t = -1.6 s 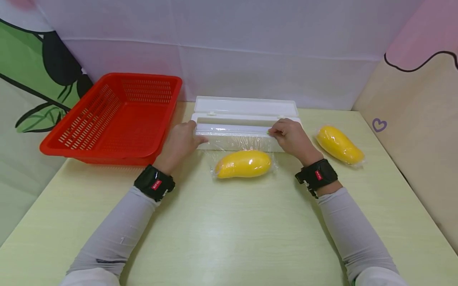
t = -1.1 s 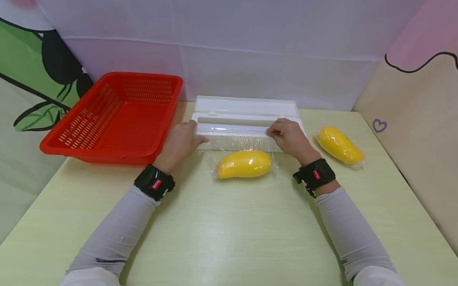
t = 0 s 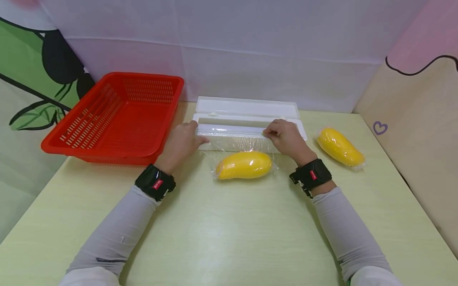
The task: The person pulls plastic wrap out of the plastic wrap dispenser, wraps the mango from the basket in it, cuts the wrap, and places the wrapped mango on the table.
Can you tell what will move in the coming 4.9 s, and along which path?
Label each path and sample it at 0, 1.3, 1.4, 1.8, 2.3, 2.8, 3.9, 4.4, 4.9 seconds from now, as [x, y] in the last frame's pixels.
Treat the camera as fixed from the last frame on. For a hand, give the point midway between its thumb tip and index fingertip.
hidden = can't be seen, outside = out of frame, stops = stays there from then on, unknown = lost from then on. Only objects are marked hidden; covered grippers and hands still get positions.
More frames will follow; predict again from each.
right hand: [258, 135] [245, 134] [245, 134] [243, 134] [240, 133] [238, 134] [236, 133] stops

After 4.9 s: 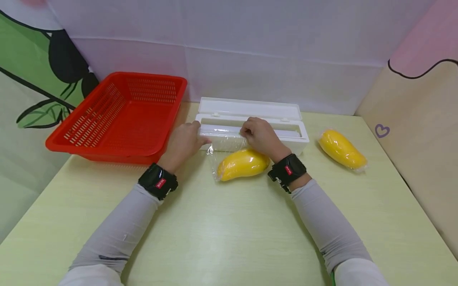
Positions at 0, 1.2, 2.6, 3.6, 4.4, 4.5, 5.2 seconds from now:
yellow mango in plastic wrap: [243, 164] [241, 164] [235, 164] [228, 163] [226, 162] stops
right hand: [235, 133] [232, 134] [225, 133] [220, 133] [217, 133] [217, 133] [213, 133]

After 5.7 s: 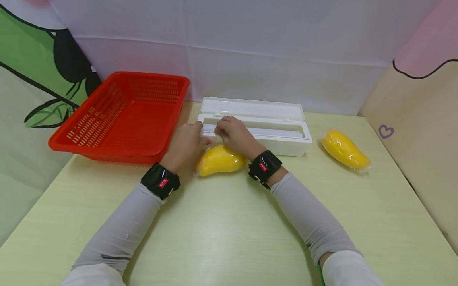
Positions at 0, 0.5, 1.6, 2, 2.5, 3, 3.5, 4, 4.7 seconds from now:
yellow mango in plastic wrap: [221, 160] [218, 159] [213, 162] [214, 165] [223, 167] [225, 167] [229, 164] [235, 160] [237, 151]
left hand: [201, 138] [201, 137] [198, 135] [197, 134] [202, 139] [211, 147] [222, 157] [227, 151] [227, 131]
right hand: [212, 133] [208, 133] [193, 131] [193, 130] [219, 125] [226, 149] [232, 147] [232, 137] [245, 135]

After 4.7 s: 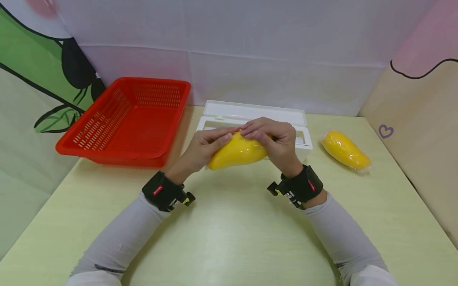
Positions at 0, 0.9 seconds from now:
yellow mango in plastic wrap: [238, 152] [248, 135]
left hand: [228, 133] [235, 141]
right hand: [245, 135] [268, 113]

